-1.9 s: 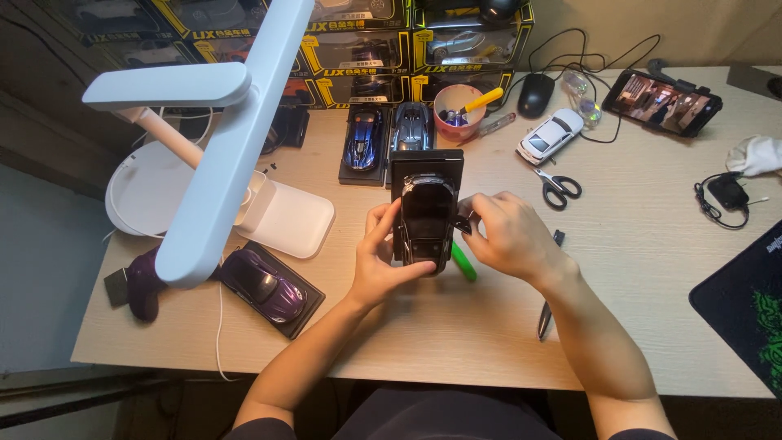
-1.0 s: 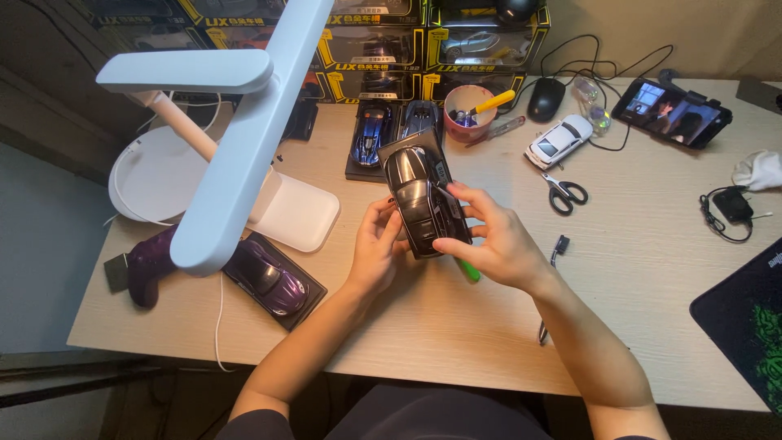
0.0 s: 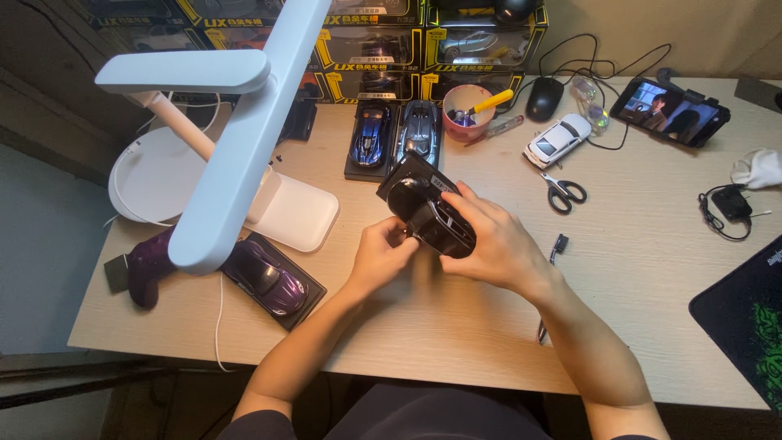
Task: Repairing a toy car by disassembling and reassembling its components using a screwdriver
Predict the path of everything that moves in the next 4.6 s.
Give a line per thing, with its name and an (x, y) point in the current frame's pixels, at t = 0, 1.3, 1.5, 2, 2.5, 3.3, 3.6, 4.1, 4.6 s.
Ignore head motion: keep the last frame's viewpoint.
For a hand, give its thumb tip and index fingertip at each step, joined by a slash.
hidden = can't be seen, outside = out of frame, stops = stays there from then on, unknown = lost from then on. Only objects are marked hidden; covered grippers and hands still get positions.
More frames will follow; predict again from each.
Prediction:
black toy car on display base: (430, 210) (446, 233) (448, 254) (410, 227) (310, 123) (322, 127) stops
left hand: (416, 240)/(418, 231) (430, 253)/(411, 216) (435, 283)/(431, 214) (387, 255)/(397, 206) (324, 130)/(270, 104) (337, 132)/(301, 121) (342, 133)/(307, 129) (346, 131)/(307, 129) (347, 134)/(301, 122)
right hand: (442, 260)/(444, 193) (462, 246)/(449, 214) (469, 276)/(445, 234) (443, 273)/(440, 206) (528, 255)/(521, 205) (564, 273)/(551, 225) (584, 271)/(573, 219) (603, 274)/(588, 222) (582, 291)/(566, 241)

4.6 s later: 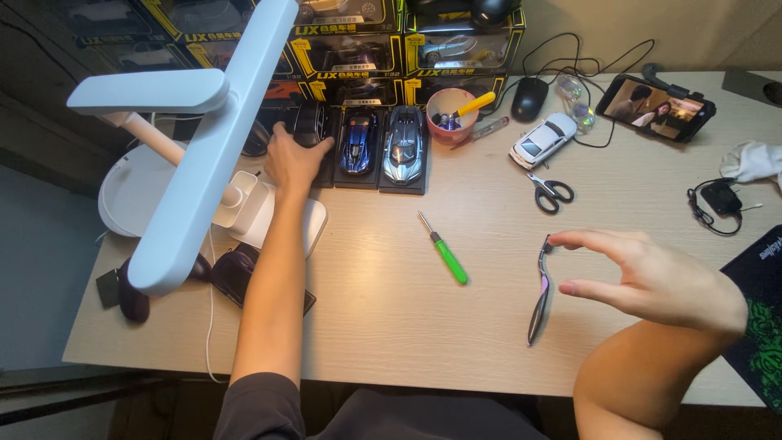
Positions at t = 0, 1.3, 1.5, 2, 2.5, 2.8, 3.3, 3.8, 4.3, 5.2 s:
white toy car: (542, 141) (542, 141) (542, 141) (542, 141) (541, 136) (541, 129) (583, 139) (544, 199) (474, 191) (474, 188)
left hand: (332, 140)/(287, 130) (324, 143)/(297, 139) (326, 145)/(294, 134) (358, 211)/(345, 186) (452, 294)/(439, 299) (448, 297)/(436, 303) (447, 293)/(435, 300) (487, 222)/(473, 145) (441, 210)/(437, 171) (439, 201)/(436, 191)
right hand: (564, 291)/(548, 241) (563, 294)/(548, 240) (566, 295)/(551, 242) (563, 281)/(553, 233) (517, 130)/(581, 116) (514, 144)/(576, 114) (586, 132)/(619, 115) (605, 175)/(542, 169) (524, 186)/(496, 164) (501, 210)/(503, 198)

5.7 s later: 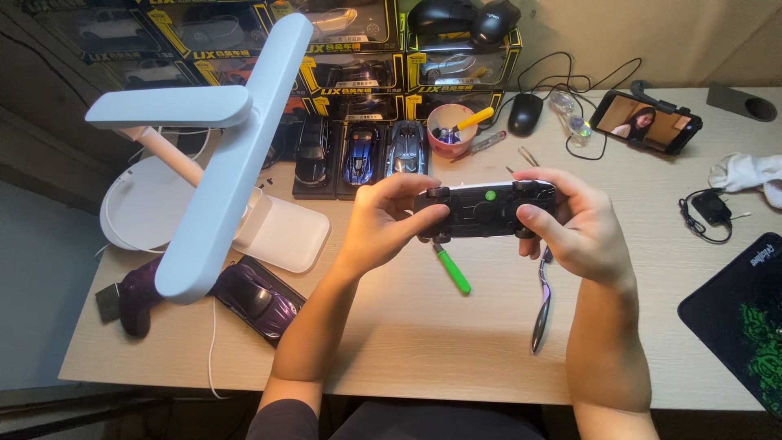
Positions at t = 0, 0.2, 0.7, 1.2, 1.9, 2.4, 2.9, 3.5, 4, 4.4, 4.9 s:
white toy car: (485, 209) (490, 197) (427, 183) (430, 178) (419, 217) (427, 222) stops
green-handled screwdriver: (446, 262) (446, 262) (446, 262) (450, 263) (552, 187) (461, 235) (454, 234) (459, 245) (460, 238) (458, 245) (458, 245)
left hand: (444, 212)/(438, 185) (455, 233)/(436, 166) (403, 165)/(432, 155) (407, 157)/(447, 153) (402, 199)/(435, 194) (411, 207)/(442, 212) (411, 207)/(443, 212) (412, 206)/(446, 215) stops
right hand: (524, 212)/(518, 183) (535, 193)/(526, 170) (462, 271)/(461, 263) (441, 276)/(465, 256) (555, 191)/(560, 186) (465, 229)/(464, 227) (453, 232)/(468, 234) (470, 247)/(473, 242) (463, 224)/(484, 234) (469, 245)/(469, 243) (462, 243)/(467, 239)

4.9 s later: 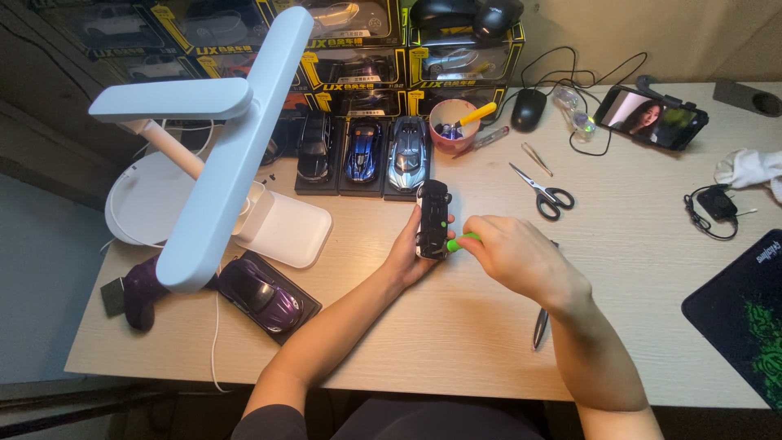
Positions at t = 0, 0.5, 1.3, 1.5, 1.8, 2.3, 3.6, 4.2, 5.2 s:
right hand: (464, 241)/(469, 236) (464, 240)/(473, 238) (462, 239)/(470, 223) (464, 239)/(478, 240) (461, 245)/(470, 224) (462, 251)/(471, 226) (465, 249)/(470, 243) (463, 244)/(463, 239) (462, 230)/(485, 239)

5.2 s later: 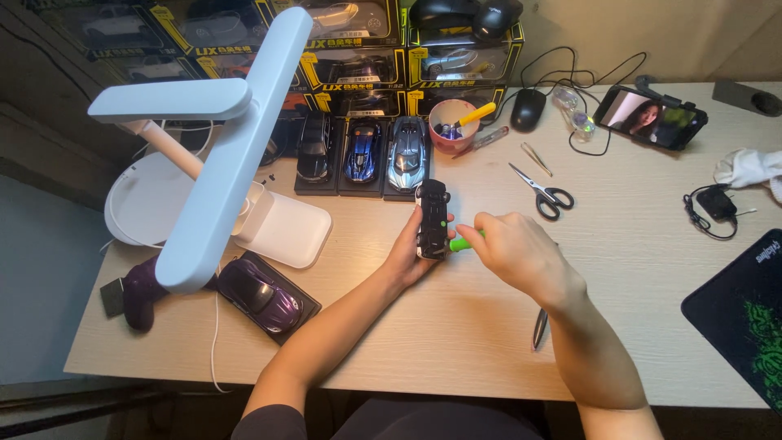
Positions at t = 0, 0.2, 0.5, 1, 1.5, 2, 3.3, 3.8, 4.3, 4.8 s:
right hand: (462, 231)/(485, 240) (461, 239)/(469, 236) (462, 237)/(486, 234) (465, 237)/(485, 237) (463, 242)/(472, 224) (477, 248)/(478, 242) (475, 240)/(482, 219) (474, 237)/(483, 231) (476, 237)/(486, 234) (470, 244)/(469, 236)

